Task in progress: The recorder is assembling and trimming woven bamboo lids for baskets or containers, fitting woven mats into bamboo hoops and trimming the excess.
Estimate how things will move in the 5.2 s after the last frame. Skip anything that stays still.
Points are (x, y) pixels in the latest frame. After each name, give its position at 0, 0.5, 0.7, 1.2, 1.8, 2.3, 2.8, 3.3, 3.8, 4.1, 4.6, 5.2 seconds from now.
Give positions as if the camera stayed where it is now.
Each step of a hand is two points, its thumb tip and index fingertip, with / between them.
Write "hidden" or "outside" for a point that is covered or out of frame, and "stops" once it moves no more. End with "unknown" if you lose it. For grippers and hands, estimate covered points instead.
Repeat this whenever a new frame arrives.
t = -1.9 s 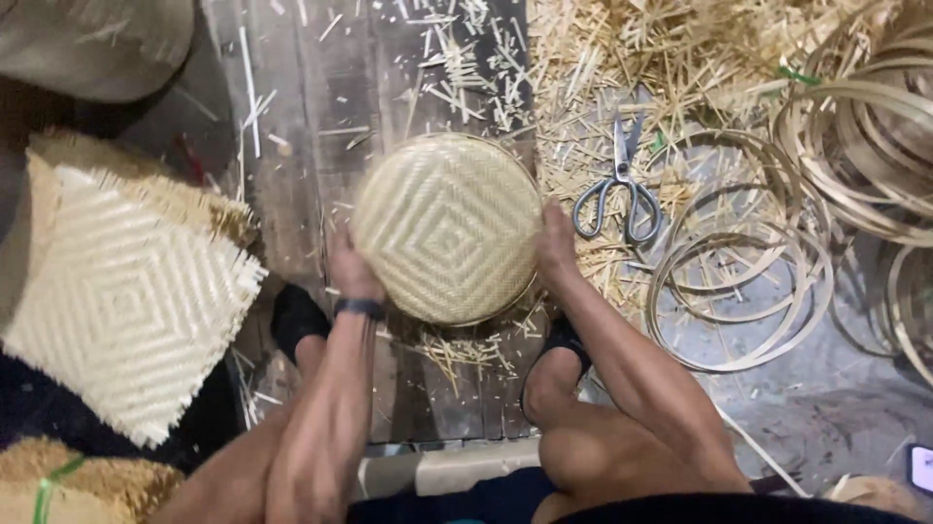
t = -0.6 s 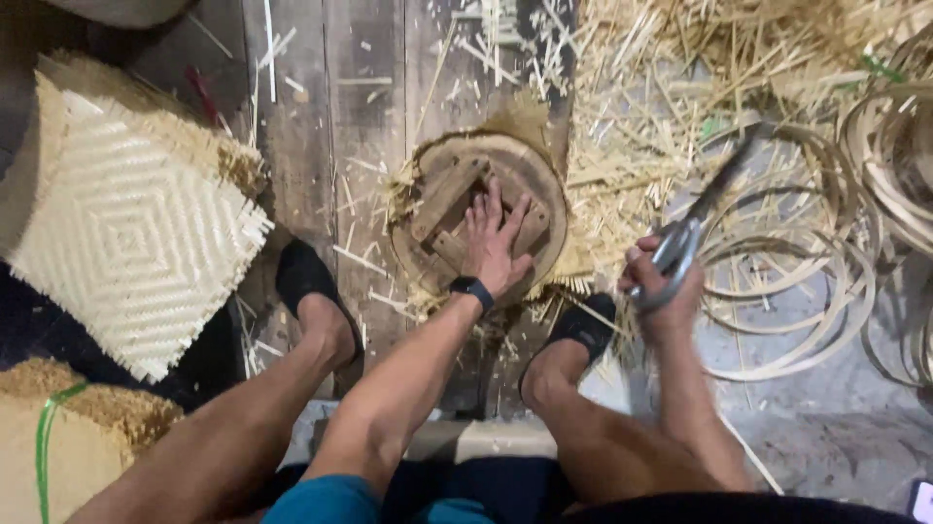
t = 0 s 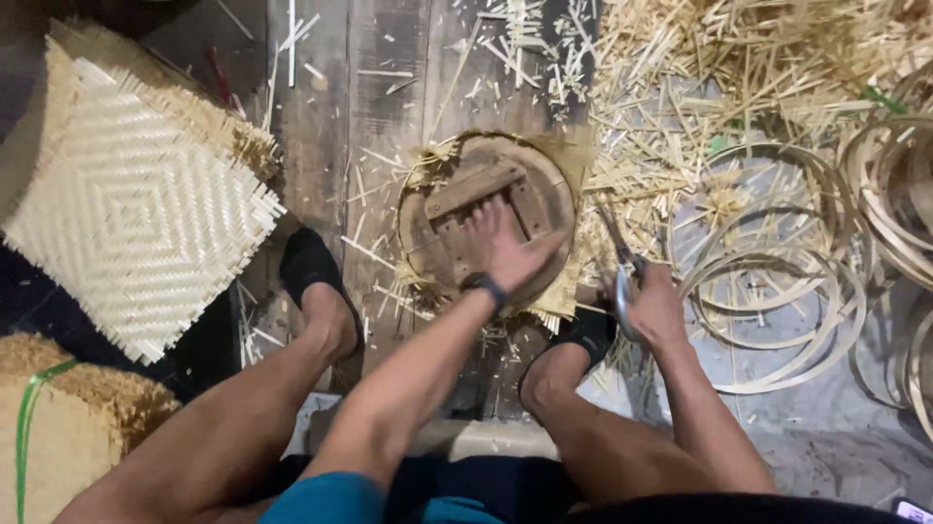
metal scissors: (624, 265) (598, 226) (613, 224) (594, 201) (594, 203) (589, 196) (579, 197) (591, 199) (590, 205) (569, 187) (593, 196) (593, 195)
round wooden mold with handle: (485, 215) (493, 222) (491, 217) (496, 230) (493, 237) (489, 238) (492, 240) (488, 237) (483, 236) (485, 233) (489, 237) (495, 237)
round woven bamboo lid: (485, 215) (493, 222) (491, 217) (496, 230) (493, 237) (489, 238) (492, 240) (488, 237) (483, 236) (485, 233) (489, 237) (495, 237)
left hand: (561, 232)/(495, 195) (567, 253)/(514, 200) (559, 259)/(515, 200) (538, 293)/(523, 223) (496, 313)/(521, 255) (547, 234)/(484, 193) (531, 288)/(519, 207) (513, 305)/(528, 230) (536, 284)/(494, 220) (524, 288)/(502, 223) (488, 308)/(509, 244) (482, 284)/(517, 252)
right hand: (606, 280)/(641, 270) (594, 240)/(627, 233) (610, 240)/(641, 239) (606, 225)/(631, 211) (596, 225)/(629, 202) (588, 221)/(627, 196) (600, 216)/(621, 206) (606, 222)/(628, 212) (594, 220)/(621, 209) (605, 207)/(617, 208) (601, 190)/(615, 202) (612, 198)/(629, 199)

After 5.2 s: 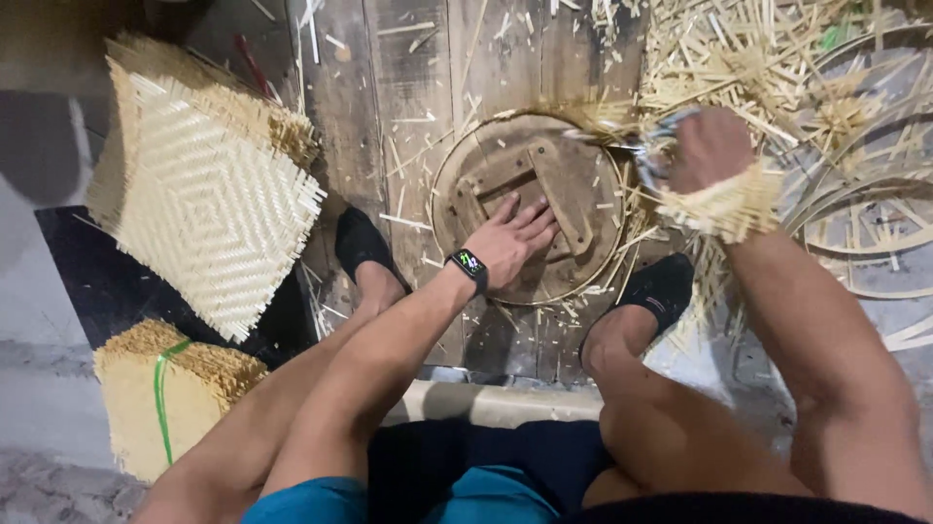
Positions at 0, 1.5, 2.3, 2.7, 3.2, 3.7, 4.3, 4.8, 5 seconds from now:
metal scissors: (647, 146) (628, 136) (814, 160) (758, 125) (730, 78) (728, 117) stops
round wooden mold with handle: (528, 208) (530, 219) (517, 228) (517, 228) (517, 228) (531, 228) (529, 206) (534, 196) (540, 185)
round woven bamboo lid: (528, 208) (530, 219) (517, 228) (517, 228) (517, 228) (531, 228) (529, 206) (534, 196) (540, 185)
left hand: (521, 258)/(556, 221) (513, 269)/(546, 256) (508, 276)/(541, 260) (509, 285)/(544, 256) (526, 263)/(520, 256) (578, 145)/(565, 144) (470, 145)/(459, 147) (454, 219)/(449, 221) (455, 219)/(451, 221)
right hand: (672, 146)/(694, 145) (664, 143)/(675, 139) (823, 148)/(859, 133) (737, 93)/(745, 115) (708, 101)/(746, 112) (616, 221)/(620, 222) (617, 239)/(623, 237) (628, 229)/(631, 226) (633, 226)/(639, 223)

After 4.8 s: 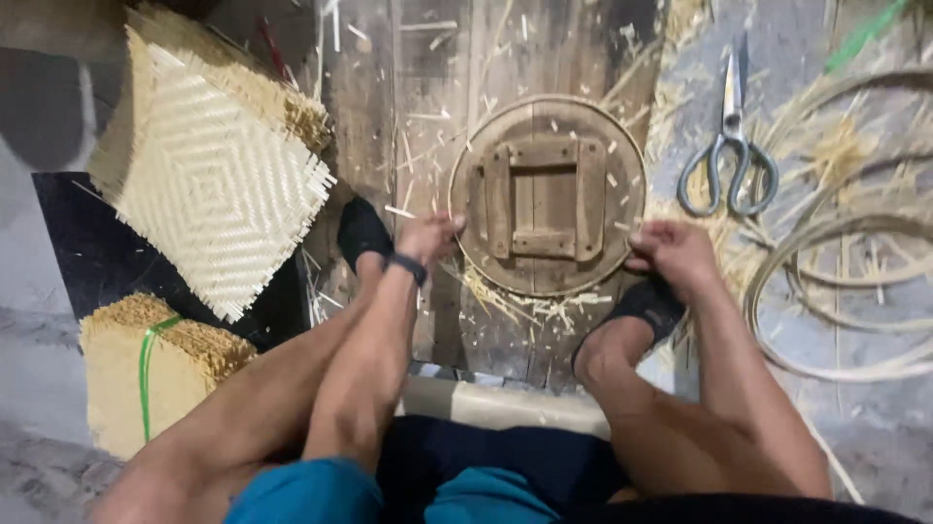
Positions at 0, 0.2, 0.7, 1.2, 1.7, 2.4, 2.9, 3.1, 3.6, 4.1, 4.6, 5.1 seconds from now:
round wooden mold with handle: (547, 196) (553, 186) (554, 177) (587, 200) (756, 321) (563, 215) hidden hidden hidden hidden hidden hidden
round woven bamboo lid: (547, 196) (553, 186) (554, 177) (558, 185) (547, 140) hidden hidden hidden hidden hidden hidden hidden
woven bamboo mat: (213, 182) (213, 182) (213, 182) (213, 182) (213, 182) (195, 183) (539, 175) (566, 158) (550, 139) (538, 142) (555, 161) (560, 167)
bamboo hoop: (853, 295) (853, 295) (853, 295) (853, 295) (853, 295) hidden hidden hidden hidden hidden outside outside
left hand: (461, 215)/(457, 217) (463, 216)/(459, 217) (499, 254)/(489, 256) (515, 275)/(491, 220) (501, 212)/(502, 201) (248, 224)/(246, 209) (526, 304)/(552, 282) (486, 211)/(458, 174) (457, 169)/(436, 159) (453, 166)/(436, 148) (471, 175)/(442, 159) (477, 178)/(438, 146)
right hand: (637, 235)/(640, 233) (642, 233)/(648, 230) (633, 234)/(644, 234) (605, 193)/(610, 148) (822, 326)/(798, 277) (691, 212)/(658, 182) (659, 214)/(669, 219) (655, 203)/(668, 207) (537, 225)/(542, 173) (530, 229)/(537, 178) (811, 294)/(842, 307) (842, 364)/(838, 354)

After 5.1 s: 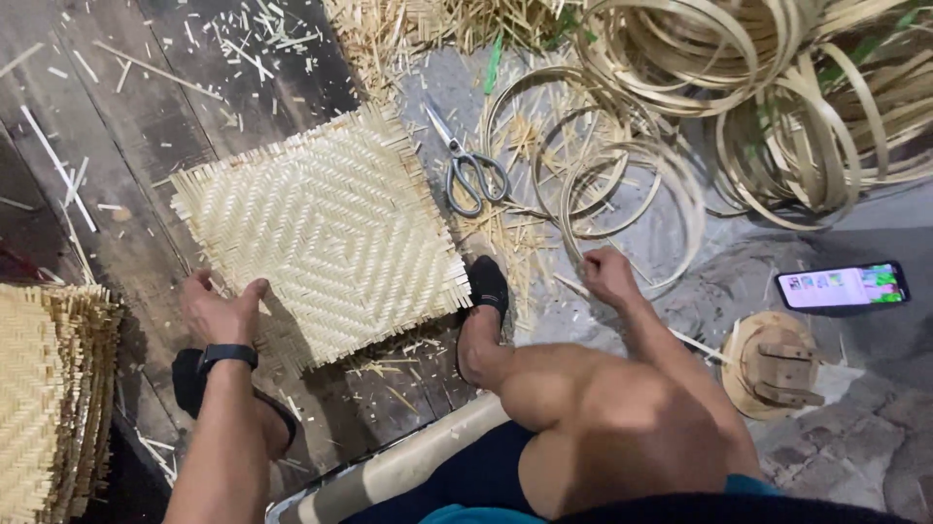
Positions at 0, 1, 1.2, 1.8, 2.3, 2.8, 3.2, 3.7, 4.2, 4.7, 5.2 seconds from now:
woven bamboo mat: (324, 237) (243, 352) (243, 352) (243, 352) (243, 352) (243, 352) (243, 352) (243, 352) (243, 352) (243, 352) (234, 289)
bamboo hoop: (631, 218) (364, 343) (344, 348) (381, 367) (385, 299) (286, 245) (294, 251) (297, 244) (309, 235) (318, 235) (319, 256)
left hand: (260, 283)/(205, 275) (201, 265)/(260, 273) (198, 304)/(240, 315) (264, 268)/(290, 304) (252, 270)/(280, 302) (135, 274)/(175, 285) (150, 267)/(179, 286) (209, 285)/(192, 269) (230, 284)/(220, 277) (243, 291)/(231, 286) (256, 174)/(251, 154)
right hand: (589, 264)/(584, 259) (408, 145)/(420, 179) (390, 192)/(427, 195) (315, 230)/(398, 204) (407, 115)/(468, 166) (430, 155)/(409, 173) (406, 142)/(395, 169) (391, 203)/(387, 194) (394, 195)/(400, 187) (403, 199)/(408, 195) (325, 362)/(292, 327)

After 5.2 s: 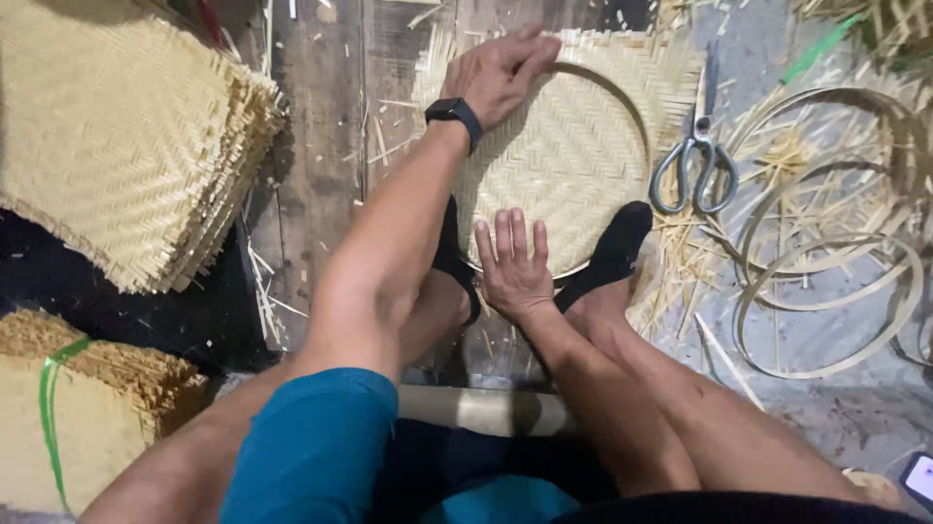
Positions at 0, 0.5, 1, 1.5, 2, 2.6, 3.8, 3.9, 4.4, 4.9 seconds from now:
metal scissors: (698, 141) (698, 141) (698, 141) (698, 141) (698, 141) (698, 141) (614, 200) (618, 216) (642, 210) (613, 205)
round wooden mold with handle: hidden hidden hidden hidden hidden (557, 175) (507, 205) (501, 210) (507, 200) (498, 219)
woven bamboo mat: (551, 167) (541, 162) (532, 133) (527, 197) (525, 200) (543, 213) (506, 205) (501, 210) (506, 200) (497, 219)
bamboo hoop: (551, 172) (538, 170) (529, 143) (526, 203) (525, 204) (546, 206) (506, 205) (500, 210) (506, 200) (497, 219)
left hand: (555, 59)/(555, 36) (564, 22)/(551, 34) outside/(511, 17) (462, 98)/(462, 89) (385, 168)/(386, 174) (397, 119)/(418, 93) (548, 251)/(555, 184) (540, 253)/(551, 184) (510, 273)/(561, 224) (556, 251)/(509, 197)
right hand: (478, 267)/(482, 221) (595, 51)/(590, 50) (617, 71)/(613, 90) (634, 105)/(635, 98) (759, 282)/(764, 283) (741, 220)/(703, 191) (620, 235)/(647, 217) (626, 245)/(652, 229) (655, 236)/(668, 225) (615, 219)/(656, 205)

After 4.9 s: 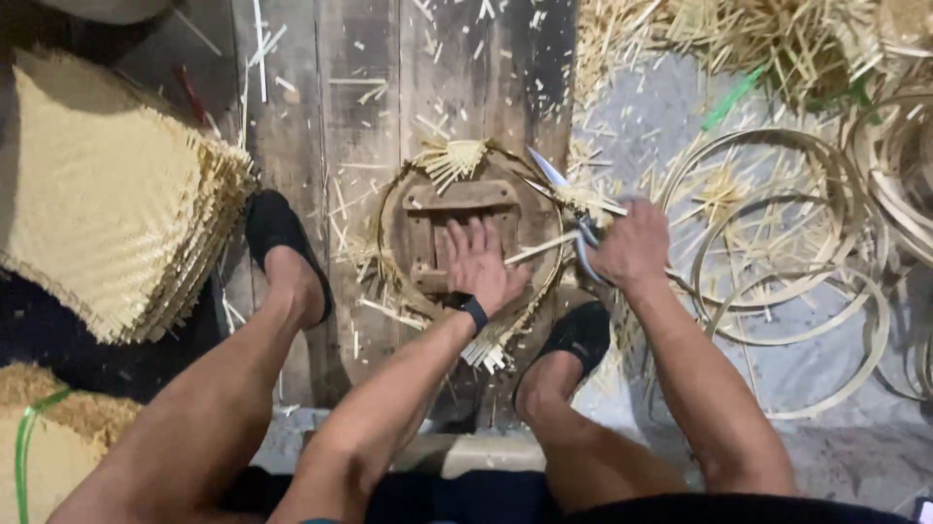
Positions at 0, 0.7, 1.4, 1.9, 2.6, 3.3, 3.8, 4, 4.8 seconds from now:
metal scissors: (580, 215) (587, 210) (589, 204) (586, 207) (610, 202) (606, 199) (586, 209) (620, 205) (705, 157)
round wooden mold with handle: (469, 236) (470, 238) (479, 240) (493, 240) (485, 234) (497, 236) (500, 258) (491, 248) (500, 260)
woven bamboo mat: (469, 236) (470, 238) (479, 240) (492, 240) (484, 234) (496, 236) (499, 258) (490, 248) (500, 260)
bamboo hoop: (469, 236) (470, 238) (479, 240) (492, 240) (484, 234) (496, 236) (499, 258) (490, 248) (500, 260)
left hand: (527, 263)/(480, 215) (490, 290)/(494, 238) (521, 280)/(494, 205) (524, 289)/(528, 205) (533, 269)/(503, 225) (509, 305)/(515, 248) (485, 306)/(514, 285) (465, 306)/(499, 288) (536, 183)/(533, 155)
right hand: (584, 229)/(623, 212) (588, 232)/(624, 219) (605, 221)/(622, 214) (595, 218)/(622, 193) (621, 224)/(636, 218) (639, 232)/(637, 218) (618, 231)/(624, 222) (627, 220)/(644, 213) (643, 219)/(675, 182)

